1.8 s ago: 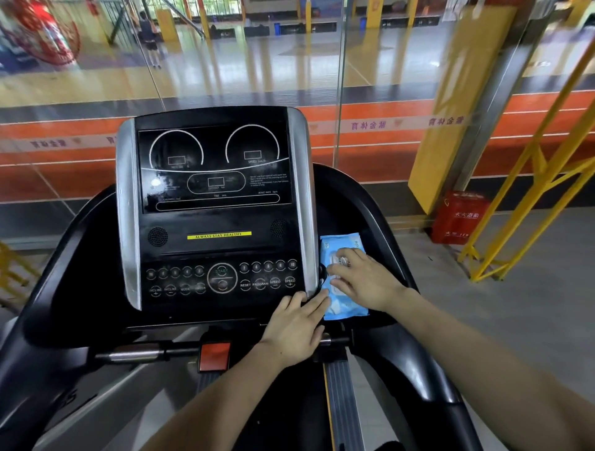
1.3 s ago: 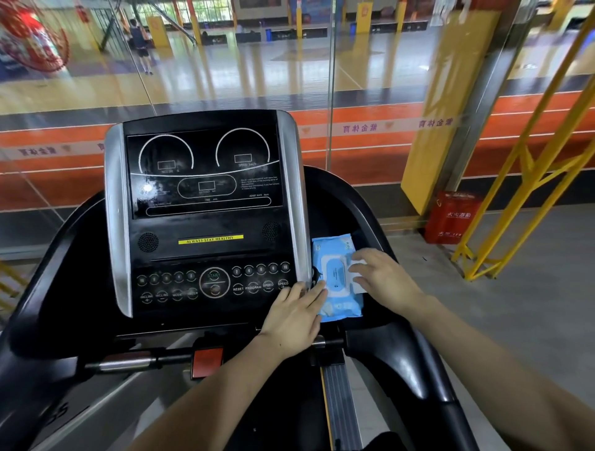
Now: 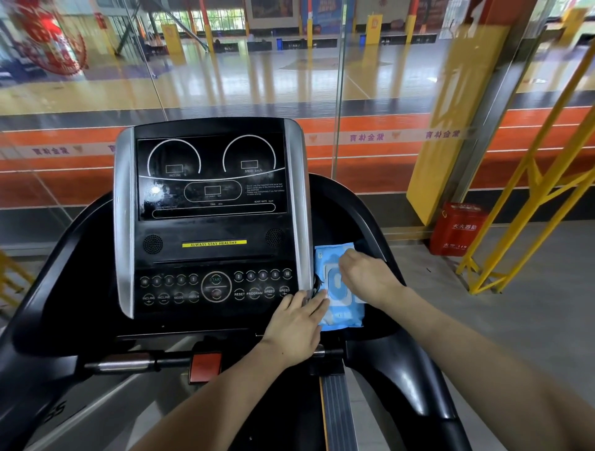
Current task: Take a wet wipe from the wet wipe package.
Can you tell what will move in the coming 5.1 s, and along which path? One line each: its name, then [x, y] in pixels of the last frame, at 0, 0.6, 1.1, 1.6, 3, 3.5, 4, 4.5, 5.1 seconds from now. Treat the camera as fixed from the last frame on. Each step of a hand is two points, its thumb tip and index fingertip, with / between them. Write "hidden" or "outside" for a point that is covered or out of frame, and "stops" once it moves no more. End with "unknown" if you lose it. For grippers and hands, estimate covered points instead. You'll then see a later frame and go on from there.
white wet wipe: hidden hidden hidden hidden hidden [337, 272] [352, 262] [373, 296] [375, 300]
left hand: [318, 329]/[323, 302] [318, 302]/[331, 271] [309, 296]/[329, 271] [303, 299]/[328, 279] [303, 298]/[329, 277] [305, 299]/[330, 277] [309, 296]/[329, 276] [317, 302]/[334, 277] [313, 311]/[334, 286]
right hand: [352, 271]/[350, 271] [343, 260]/[344, 257] [343, 283]/[345, 289] [344, 280]/[337, 274] [351, 288]/[341, 278] [344, 277]/[342, 274] [368, 241]/[367, 245] [382, 282]/[371, 274] [384, 290]/[381, 291]

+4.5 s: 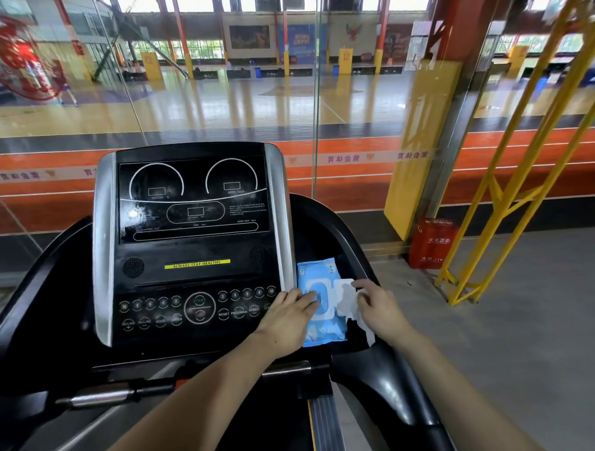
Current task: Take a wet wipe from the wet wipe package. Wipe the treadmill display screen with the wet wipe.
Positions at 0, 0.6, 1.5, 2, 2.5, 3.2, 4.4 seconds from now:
blue wet wipe package: [321, 302] [321, 302] [320, 301] [317, 317] stops
white wet wipe: [355, 309] [357, 313] [351, 343] [311, 297] [243, 251] [140, 149] [116, 183]
left hand: [301, 318]/[317, 293] [298, 327]/[317, 302] [288, 339]/[298, 310] [273, 312]/[283, 291] [209, 273]/[213, 252] [115, 231]/[123, 214] [100, 219]/[108, 192]
right hand: [363, 294]/[352, 287] [365, 303]/[363, 304] [327, 306]/[310, 293] [316, 279]/[315, 264] [249, 242]/[249, 234] [150, 152]/[145, 150] [114, 185]/[122, 189]

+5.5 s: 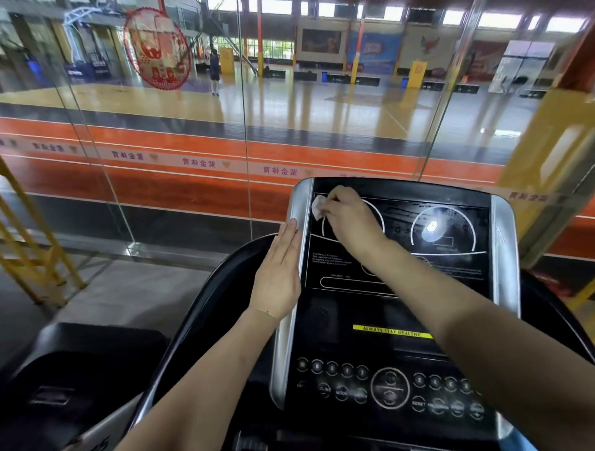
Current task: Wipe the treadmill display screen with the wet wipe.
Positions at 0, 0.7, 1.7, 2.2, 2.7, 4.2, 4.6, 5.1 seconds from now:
white wet wipe: [319, 206] [312, 273] [323, 219] [333, 199] [337, 208] [345, 276] [359, 205] [366, 201]
left hand: [288, 261]/[295, 228] [291, 261]/[295, 229] [292, 241]/[299, 209] [294, 247]/[299, 212] [294, 249]/[301, 215] [302, 247]/[305, 217] [311, 249]/[312, 222] [315, 252]/[318, 225]
right hand: [323, 217]/[329, 222] [320, 270]/[316, 276] [340, 226]/[329, 227] [348, 205]/[339, 206] [346, 217]/[339, 218] [362, 279]/[348, 280] [375, 216]/[364, 213] [377, 212]/[370, 213]

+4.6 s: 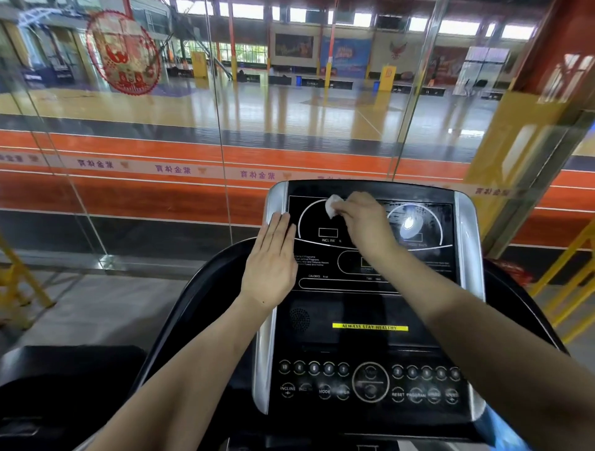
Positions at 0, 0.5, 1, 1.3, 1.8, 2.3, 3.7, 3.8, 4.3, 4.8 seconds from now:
white wet wipe: [333, 206] [339, 201] [341, 252] [345, 234] [350, 203] [351, 289] [325, 206] [299, 202] [328, 208] [350, 214]
left hand: [288, 252]/[288, 225] [292, 253]/[294, 227] [291, 252]/[293, 229] [289, 252]/[292, 231] [288, 254]/[292, 235] [285, 253]/[290, 235] [277, 246]/[271, 215] [278, 247]/[271, 215] [274, 253]/[271, 218] [273, 265]/[271, 226]
right hand: [349, 216]/[338, 213] [351, 212]/[344, 213] [352, 254]/[342, 256] [357, 242]/[349, 242] [362, 212]/[354, 212] [362, 293]/[352, 289] [331, 210]/[325, 210] [307, 209]/[300, 209] [336, 219]/[328, 215] [355, 221]/[349, 221]

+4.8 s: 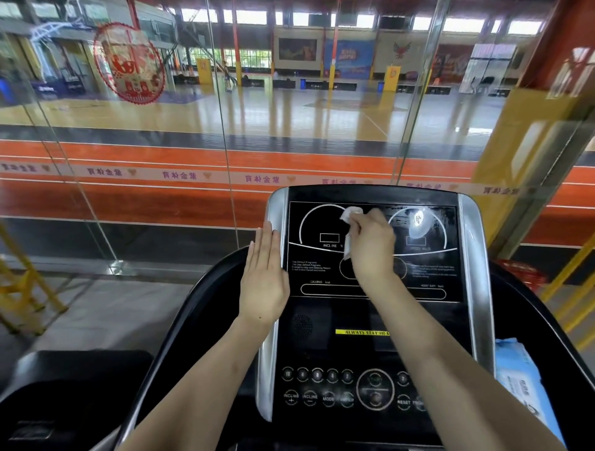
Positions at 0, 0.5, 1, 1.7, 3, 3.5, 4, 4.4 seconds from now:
white wet wipe: [351, 219] [368, 231] [357, 246] [317, 260] [374, 290] [371, 264] [379, 287] [365, 274]
left hand: [274, 271]/[272, 232] [271, 269]/[270, 232] [269, 275]/[269, 239] [267, 277]/[268, 240] [299, 294]/[309, 262] [320, 291]/[330, 262] [340, 279]/[344, 253] [336, 277]/[340, 251]
right hand: [355, 226]/[349, 226] [380, 242]/[374, 243] [367, 255]/[363, 259] [324, 268]/[317, 264] [394, 305]/[378, 293] [389, 275]/[372, 269] [399, 291]/[382, 286] [382, 283]/[369, 280]

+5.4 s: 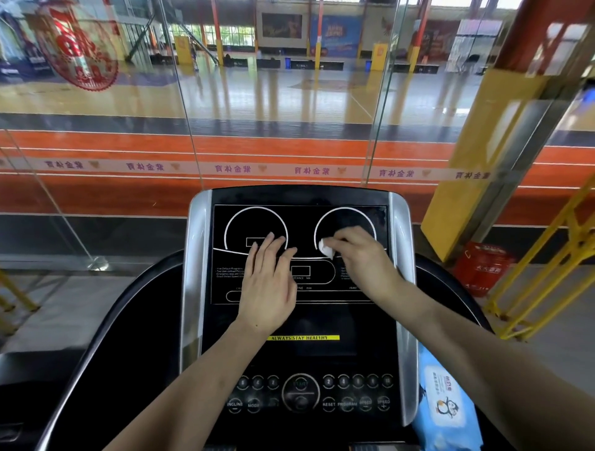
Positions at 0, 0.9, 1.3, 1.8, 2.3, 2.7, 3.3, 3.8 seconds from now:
white wet wipe: [326, 247] [334, 216] [347, 242] [362, 246] [365, 241] [364, 265] [293, 215] [299, 212]
left hand: [283, 274]/[290, 248] [289, 288]/[298, 264] [294, 294]/[302, 269] [308, 291]/[315, 267] [307, 287]/[314, 262] [304, 286]/[312, 260] [268, 280]/[276, 254] [262, 275]/[268, 249]
right hand: [350, 251]/[329, 242] [348, 220]/[341, 222] [362, 248]/[351, 247] [377, 254]/[368, 256] [375, 248]/[372, 252] [380, 273]/[367, 273] [308, 229]/[297, 221] [318, 222]/[306, 222]

